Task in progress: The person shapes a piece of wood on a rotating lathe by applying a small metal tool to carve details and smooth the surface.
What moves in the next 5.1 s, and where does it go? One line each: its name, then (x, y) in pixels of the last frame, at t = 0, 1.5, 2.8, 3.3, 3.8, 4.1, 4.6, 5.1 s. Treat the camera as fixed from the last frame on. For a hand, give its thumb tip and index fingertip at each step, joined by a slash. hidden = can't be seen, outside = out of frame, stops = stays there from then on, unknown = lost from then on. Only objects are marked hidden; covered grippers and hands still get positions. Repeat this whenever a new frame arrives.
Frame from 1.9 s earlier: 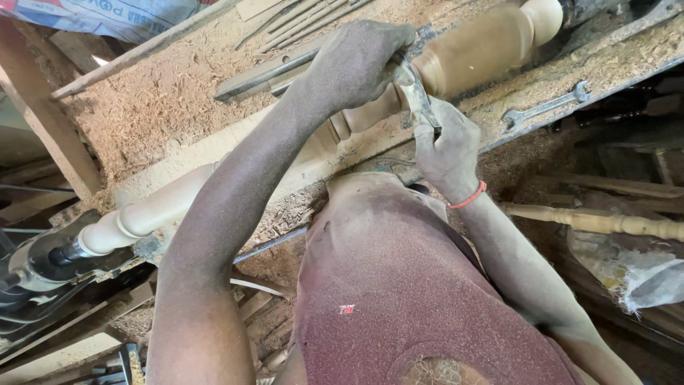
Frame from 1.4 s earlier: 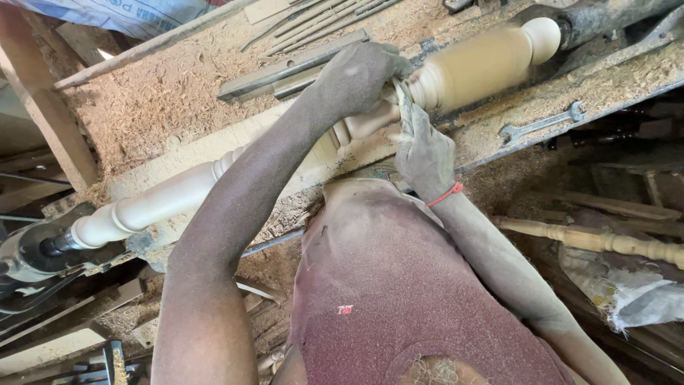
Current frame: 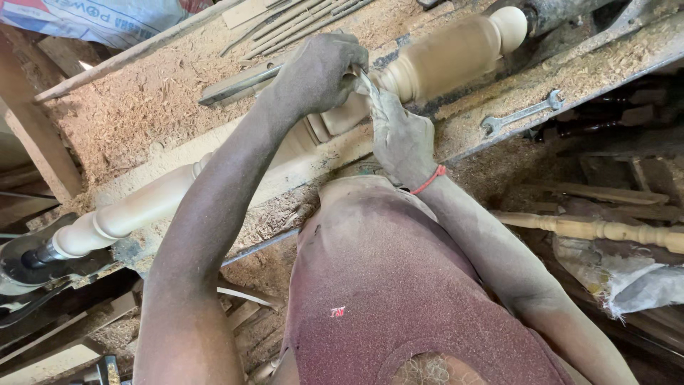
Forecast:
dark folded sandpaper piece: (366, 83) (380, 135) (402, 189) (412, 196) (400, 201) (385, 210) (382, 214) (365, 210)
left hand: (352, 78)/(354, 74) (362, 126)/(355, 115) (377, 202)/(381, 181) (391, 215)/(390, 180) (386, 222)/(389, 192) (377, 219)/(382, 194) (372, 217)/(362, 197) (357, 213)/(355, 200)
right hand: (376, 109)/(378, 94) (403, 146)/(400, 125) (431, 199)/(422, 184) (434, 208)/(434, 178) (405, 228)/(415, 180) (397, 218)/(396, 196) (390, 226)/(392, 230) (372, 227)/(366, 216)

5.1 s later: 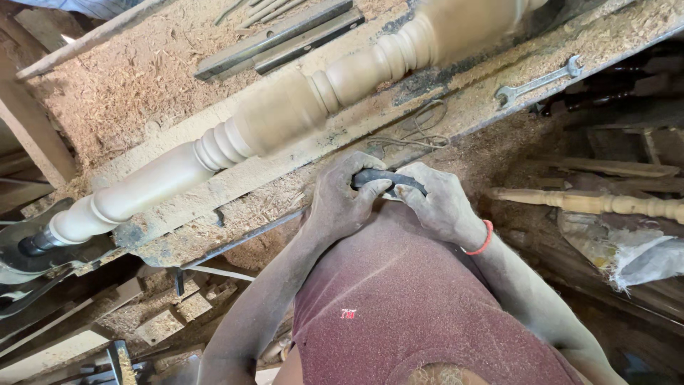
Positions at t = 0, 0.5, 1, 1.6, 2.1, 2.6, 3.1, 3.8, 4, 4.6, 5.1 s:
dark folded sandpaper piece: (390, 180) (392, 189) (395, 175) (402, 126) (432, 56) (409, 54) (403, 55) (405, 52) (404, 50) (399, 49) (399, 48)
left hand: (383, 182)/(381, 168) (383, 172)/(379, 171) (385, 152)/(388, 152) (401, 97)/(402, 96) (431, 79)/(427, 25) (401, 30)/(399, 30) (398, 36)/(395, 28) (401, 39)/(396, 26) (397, 37)/(396, 27) (389, 34)/(393, 28) (383, 36)/(390, 29)
right hand: (397, 197)/(391, 186) (402, 186)/(395, 186) (408, 166)/(404, 170) (413, 134)/(418, 112) (430, 77)/(440, 85) (413, 77)/(419, 70) (404, 76)/(415, 67) (402, 68)/(410, 59) (404, 70)/(412, 56) (402, 70)/(407, 55) (403, 66)/(401, 58)

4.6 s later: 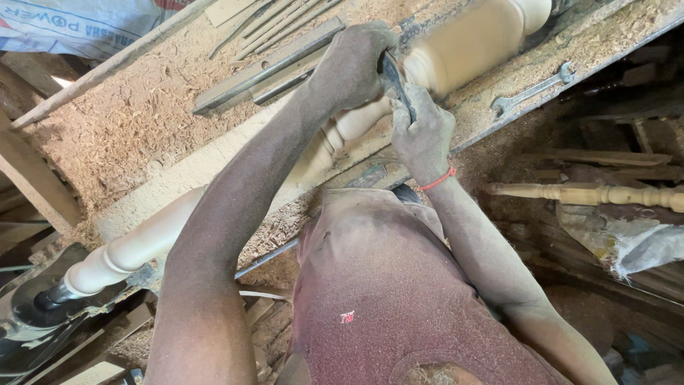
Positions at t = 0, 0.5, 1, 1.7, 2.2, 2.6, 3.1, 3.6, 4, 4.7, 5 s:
dark folded sandpaper piece: (393, 80) (393, 80) (393, 78) (404, 82) (392, 96) (394, 102) (387, 102) (388, 101) (385, 97) (379, 95) (377, 95)
left hand: (382, 67)/(386, 62) (377, 68)/(383, 61) (371, 71)/(374, 71) (391, 55)/(381, 56) (386, 85)/(389, 88) (378, 88)/(383, 90) (375, 86)/(378, 91) (368, 87)/(377, 85) (371, 87)/(376, 86) (366, 81)/(375, 88) (358, 87)/(374, 84)
right hand: (398, 100)/(401, 86) (398, 97)/(396, 90) (401, 99)/(398, 88) (418, 105)/(417, 85) (403, 120)/(404, 90) (397, 125)/(402, 93) (402, 126)/(398, 93) (402, 127)/(395, 92) (405, 122)/(396, 84) (403, 115)/(395, 79) (397, 114)/(394, 88)

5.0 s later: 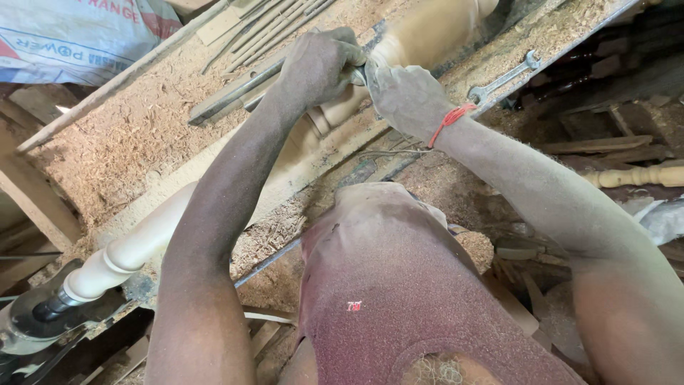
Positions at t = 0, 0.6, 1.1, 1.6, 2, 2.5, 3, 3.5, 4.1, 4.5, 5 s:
dark folded sandpaper piece: (362, 76) (373, 62) (367, 77) (369, 79) (374, 90) (381, 74) (371, 61) (368, 61) (366, 56) (366, 52) (386, 53)
left hand: (345, 70)/(359, 67) (358, 53)/(366, 47) (354, 69)/(365, 62) (367, 72)/(373, 61) (379, 90)/(367, 79) (362, 54)/(354, 54) (352, 54)/(358, 44) (349, 49)/(358, 43) (347, 51)/(353, 41) (352, 48)/(352, 39) (386, 45)/(377, 13)
right hand: (382, 92)/(377, 68) (392, 82)/(386, 67) (388, 96)/(380, 56) (392, 105)/(382, 64) (399, 112)/(381, 87) (381, 81)/(386, 65) (371, 73)/(378, 65) (369, 74)/(376, 70) (368, 72)/(375, 68) (370, 68)/(374, 62) (391, 71)/(385, 66)

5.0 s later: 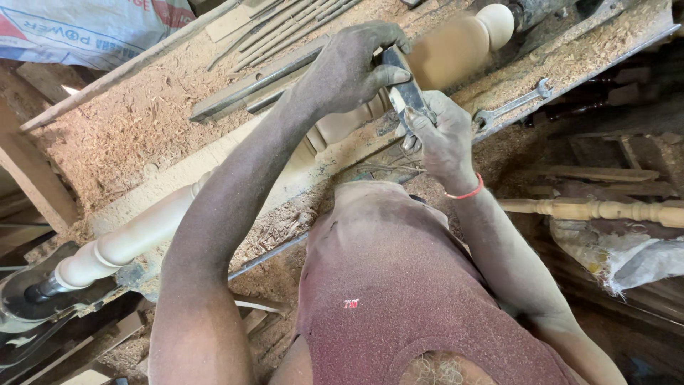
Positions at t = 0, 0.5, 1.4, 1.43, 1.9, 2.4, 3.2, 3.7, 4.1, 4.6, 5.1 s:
dark folded sandpaper piece: (405, 91) (403, 103) (404, 98) (406, 94) (413, 83) (401, 84) (378, 94) (377, 88) (379, 86) stops
left hand: (406, 83)/(400, 51) (403, 86)/(404, 62) (406, 90)/(400, 89) (409, 91)/(404, 84) (423, 95)/(410, 80) (411, 96)/(400, 78) (379, 71)/(368, 83) (374, 83)/(377, 75) (375, 86)/(376, 78) (376, 87)/(378, 73) (376, 83)/(381, 71)
right hand: (408, 108)/(403, 101) (421, 113)/(417, 105) (404, 118)/(409, 109) (408, 114)/(413, 108) (429, 105)/(430, 101) (415, 126)/(410, 101) (389, 122)/(395, 91) (391, 120)/(392, 92) stops

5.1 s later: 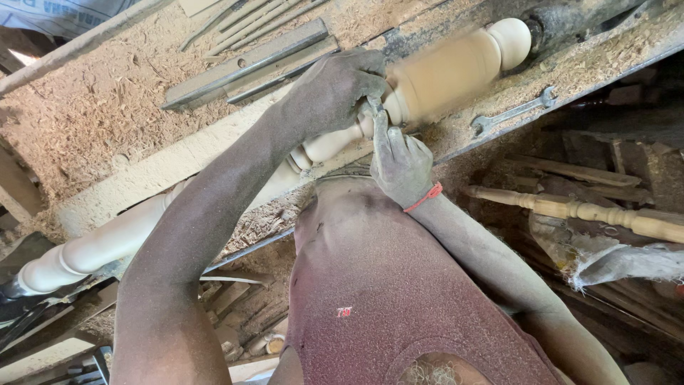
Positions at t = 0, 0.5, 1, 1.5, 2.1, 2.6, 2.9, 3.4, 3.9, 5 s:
dark folded sandpaper piece: (374, 104) (374, 105) (374, 110) (375, 117) (374, 109) (382, 114) (387, 114) (378, 96) (379, 106) (385, 101)
left hand: (370, 107)/(375, 95) (365, 107)/(374, 96) (359, 106)/(362, 94) (363, 108)/(376, 102) (368, 97)/(377, 101) (370, 92)/(375, 100) (374, 94)/(384, 96) (365, 97)/(375, 93) (371, 97)/(377, 95) (372, 96)/(377, 96)
right hand: (381, 141)/(382, 111) (379, 145)/(379, 108) (383, 144)/(379, 113) (387, 144)/(386, 121) (387, 138)/(387, 116) (389, 141)/(388, 118) (401, 141)/(404, 119) (390, 144)/(387, 107) (385, 147)/(379, 111) (389, 142)/(390, 107)

